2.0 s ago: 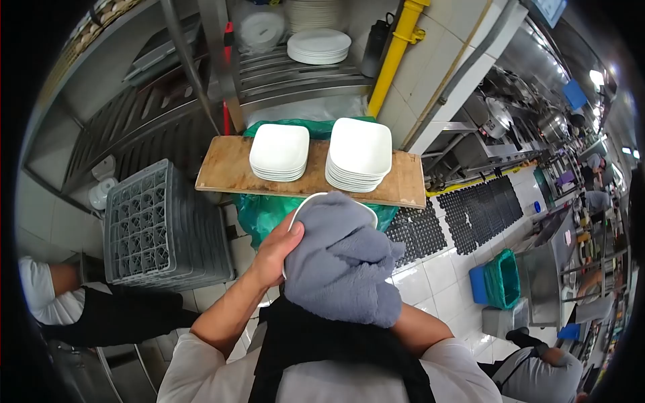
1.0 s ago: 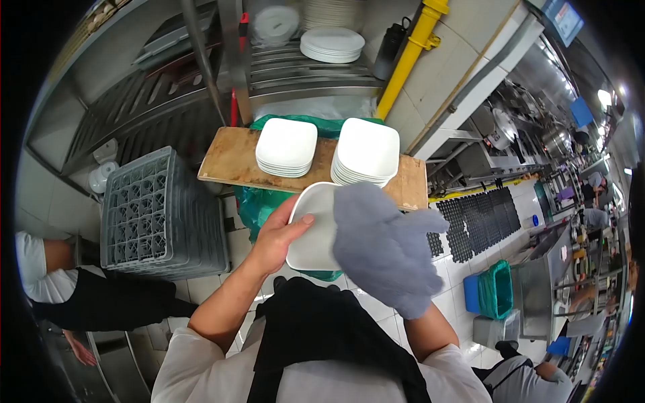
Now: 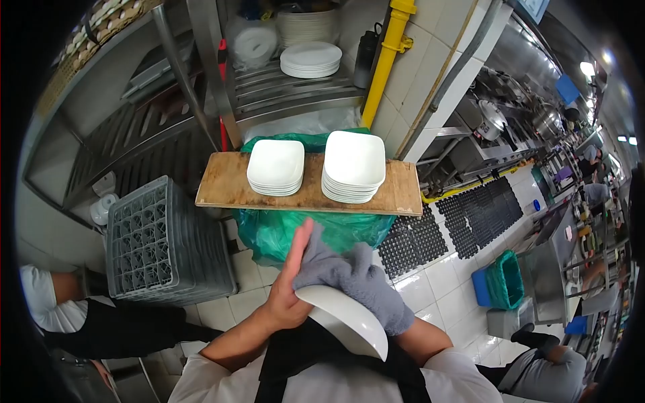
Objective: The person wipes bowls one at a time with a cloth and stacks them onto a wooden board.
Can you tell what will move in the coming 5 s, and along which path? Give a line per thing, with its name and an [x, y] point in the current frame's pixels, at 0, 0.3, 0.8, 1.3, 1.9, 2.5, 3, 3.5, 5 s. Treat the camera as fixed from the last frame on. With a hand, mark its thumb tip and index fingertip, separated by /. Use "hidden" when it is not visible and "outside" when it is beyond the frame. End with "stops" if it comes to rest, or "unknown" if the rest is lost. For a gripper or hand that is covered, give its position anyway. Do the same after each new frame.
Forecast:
grey cloth: [355, 279] [373, 300] [417, 304] [415, 310] [422, 304] [398, 305] [390, 303] [397, 293] [351, 237]
white square bowl: [345, 320] [349, 316] [354, 145] [356, 157] stops
white square bowl: [275, 163] [275, 163] [275, 163] [275, 163] [275, 163] [275, 163] [275, 163] [278, 162] [313, 273]
left hand: [328, 284]/[315, 229] [319, 285]/[323, 267] [311, 137]/[311, 124] [324, 146]/[322, 141] [281, 154]/[284, 144] [256, 188]/[260, 185] [266, 185]/[264, 185] [278, 189]/[281, 178] [339, 287]/[340, 259]
right hand: [340, 300]/[331, 265] [332, 299]/[334, 281] [397, 288]/[395, 286] [400, 301]/[401, 284] [396, 305]/[399, 284] [381, 290]/[382, 285] [370, 297]/[376, 277] [377, 307]/[389, 267] [317, 250]/[326, 205]

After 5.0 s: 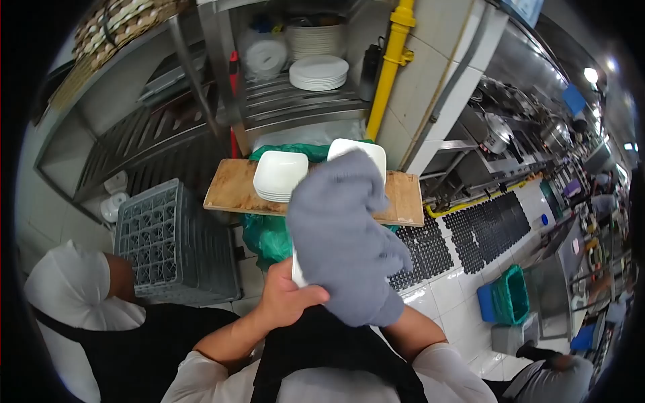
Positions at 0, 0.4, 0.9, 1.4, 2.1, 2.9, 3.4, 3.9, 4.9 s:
grey cloth: [345, 240] [363, 278] [357, 285] [345, 268] [381, 259] [395, 304] [401, 305] [408, 296] [398, 296]
white square bowl: [301, 268] [310, 238] [312, 252] [303, 253] [321, 278] [345, 155] [354, 163] stops
white square bowl: [280, 172] [280, 172] [280, 172] [280, 172] [280, 172] [280, 172] [280, 172] [280, 172] [260, 194]
left hand: [327, 285]/[331, 259] [286, 258]/[301, 231] [290, 242]/[312, 241] [309, 245]/[315, 225] [300, 260]/[306, 231] [322, 145]/[322, 141] [336, 156]/[329, 153] [269, 195]/[272, 193] [256, 206]/[261, 191]
right hand: [312, 252]/[321, 208] [314, 274]/[331, 211] [341, 282]/[345, 253] [320, 281]/[320, 260] [365, 278]/[373, 241] [377, 287]/[384, 274] [382, 288]/[379, 281] [389, 298]/[390, 272] [388, 294]/[404, 256]

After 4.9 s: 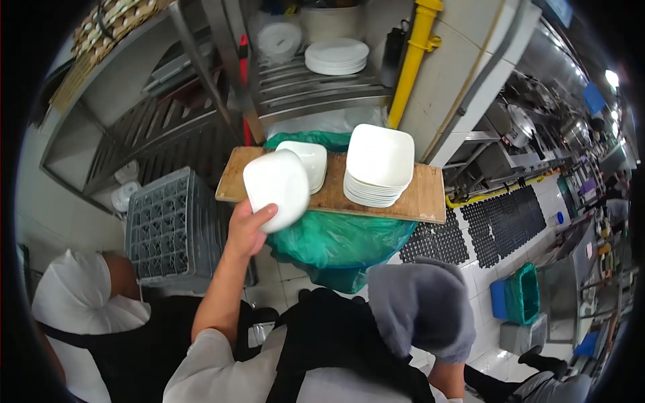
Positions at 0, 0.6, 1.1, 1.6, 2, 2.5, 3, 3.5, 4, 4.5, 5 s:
grey cloth: [421, 307] [334, 277] [345, 271] [362, 230] [377, 265] [366, 290] [348, 274] [398, 266] [351, 291] [383, 276] [398, 309]
white square bowl: [276, 189] [300, 229] [291, 239] [320, 253] [324, 236] [320, 250] [329, 242] [319, 251] [324, 242] [335, 302] [347, 297]
left hand: [272, 203]/[277, 186] [318, 272]/[322, 249] [276, 248]/[292, 224] [318, 277]/[333, 271] [277, 231]/[294, 218] [295, 251]/[317, 241] [303, 238]/[323, 224] [300, 233]/[316, 224] [300, 236]/[306, 220] [320, 276]/[323, 234] [325, 264]/[327, 255]
right hand: [411, 305]/[431, 266] [348, 257]/[330, 242] [300, 258]/[303, 211] [321, 220]/[320, 190] [334, 259]/[354, 216] [350, 287]/[348, 266] [324, 290]/[320, 276] [369, 258]/[368, 237] [335, 294]/[319, 275] [372, 287]/[372, 262] [349, 306]/[350, 282]

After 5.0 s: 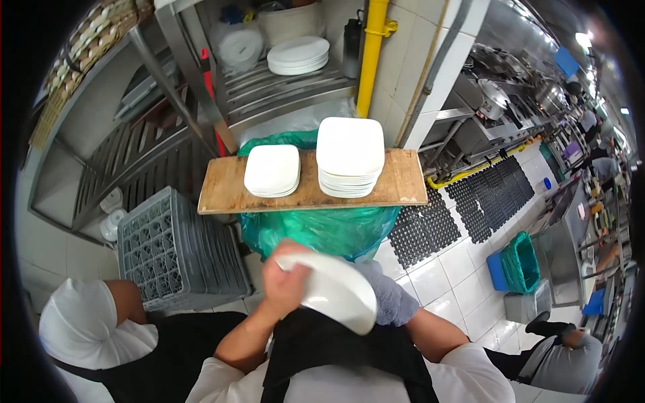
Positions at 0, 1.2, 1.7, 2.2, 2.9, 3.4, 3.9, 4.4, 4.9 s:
grey cloth: [388, 295] [426, 183] [390, 157] [418, 170] [399, 285] [390, 284] [396, 285] [317, 266] [316, 253]
white square bowl: [333, 290] [343, 145] stops
white square bowl: [272, 167] [272, 167] [272, 167] [272, 167] [272, 167] [271, 170] [259, 199] [269, 226] [255, 252]
left hand: [306, 260]/[307, 251] [324, 140]/[322, 136] [318, 136]/[318, 140] [312, 133]/[310, 136] [263, 194]/[264, 193] [274, 197]/[280, 185] [247, 208]/[255, 191] [289, 274]/[283, 248] [250, 268]/[257, 244]
right hand: [338, 299]/[336, 274] [412, 173]/[415, 151] [377, 137]/[378, 135] [407, 165]/[404, 152] [379, 265]/[385, 256] [374, 284]/[365, 258] [371, 288]/[372, 257] [307, 260]/[304, 247] [282, 247]/[278, 223]

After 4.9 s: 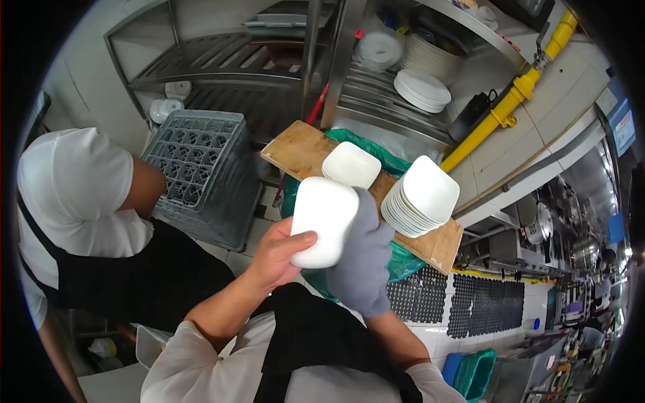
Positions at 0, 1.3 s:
grey cloth: [363, 257] [348, 288]
white square bowl: [324, 222] [304, 249]
left hand: [310, 232]/[326, 216] [277, 236]/[308, 233]
right hand: [337, 233]/[349, 212] [346, 286]/[341, 259]

